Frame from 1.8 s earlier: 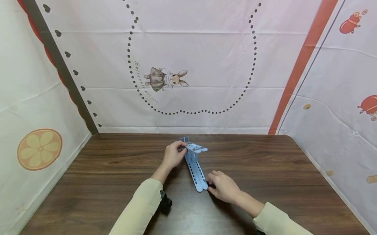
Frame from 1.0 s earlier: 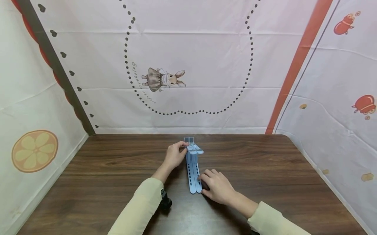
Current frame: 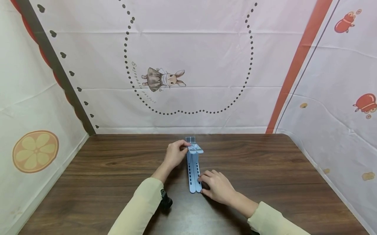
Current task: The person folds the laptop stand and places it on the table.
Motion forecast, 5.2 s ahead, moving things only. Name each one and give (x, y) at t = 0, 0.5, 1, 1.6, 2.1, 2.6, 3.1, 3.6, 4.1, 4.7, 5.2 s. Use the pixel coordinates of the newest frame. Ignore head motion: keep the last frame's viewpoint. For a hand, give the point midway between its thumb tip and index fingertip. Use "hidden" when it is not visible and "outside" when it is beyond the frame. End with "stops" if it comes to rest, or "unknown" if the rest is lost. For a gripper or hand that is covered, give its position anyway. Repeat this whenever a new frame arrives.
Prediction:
right hand: (197, 186) (196, 186) (194, 186) (195, 184) (198, 172) (198, 160) (196, 157) (194, 155) stops

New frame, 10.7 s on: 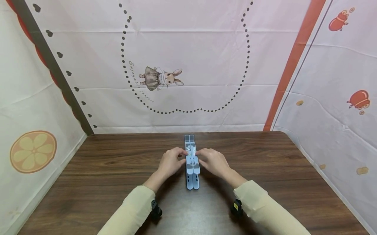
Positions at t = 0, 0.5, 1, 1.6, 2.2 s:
left hand: (184, 158) (184, 162) (184, 164) stops
right hand: (195, 158) (194, 161) (194, 164) stops

